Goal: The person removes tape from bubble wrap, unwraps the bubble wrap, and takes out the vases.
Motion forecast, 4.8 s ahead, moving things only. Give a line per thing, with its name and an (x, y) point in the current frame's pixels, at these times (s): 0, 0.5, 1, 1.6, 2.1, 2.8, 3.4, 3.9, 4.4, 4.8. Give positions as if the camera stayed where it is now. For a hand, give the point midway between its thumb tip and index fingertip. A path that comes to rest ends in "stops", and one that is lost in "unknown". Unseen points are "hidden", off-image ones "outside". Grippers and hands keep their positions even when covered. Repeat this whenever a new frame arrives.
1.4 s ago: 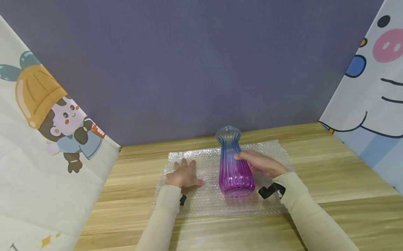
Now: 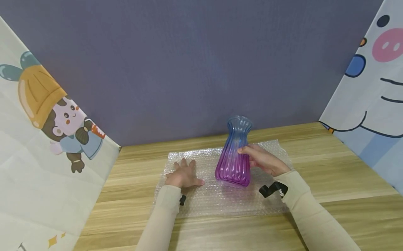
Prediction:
blue and purple glass vase: (236, 153) (236, 148) (239, 144) (240, 142) (241, 141) (244, 137) (247, 134) (250, 131) (253, 129) (256, 127)
right hand: (240, 152) (241, 147) (242, 142) (242, 141) (243, 140) (245, 138) (247, 136) (249, 132) (252, 129) (254, 129)

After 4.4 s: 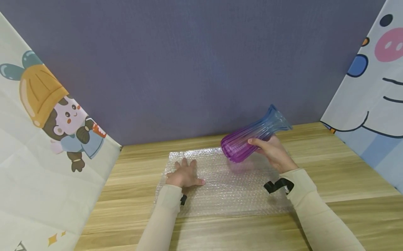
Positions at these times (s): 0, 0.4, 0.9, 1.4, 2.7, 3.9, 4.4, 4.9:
blue and purple glass vase: (254, 135) (257, 133) (260, 132) (262, 130) (265, 129) (264, 125) (266, 125) (269, 125)
right hand: (253, 135) (255, 134) (257, 134) (261, 132) (266, 130) (264, 122) (266, 123) (269, 124)

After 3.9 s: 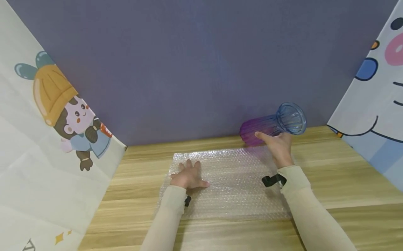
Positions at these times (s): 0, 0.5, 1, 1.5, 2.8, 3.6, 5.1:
blue and purple glass vase: (271, 127) (273, 127) (276, 127) (278, 127) (278, 129) (270, 125) (261, 129)
right hand: (271, 124) (273, 126) (276, 126) (277, 128) (278, 132) (273, 129) (268, 130)

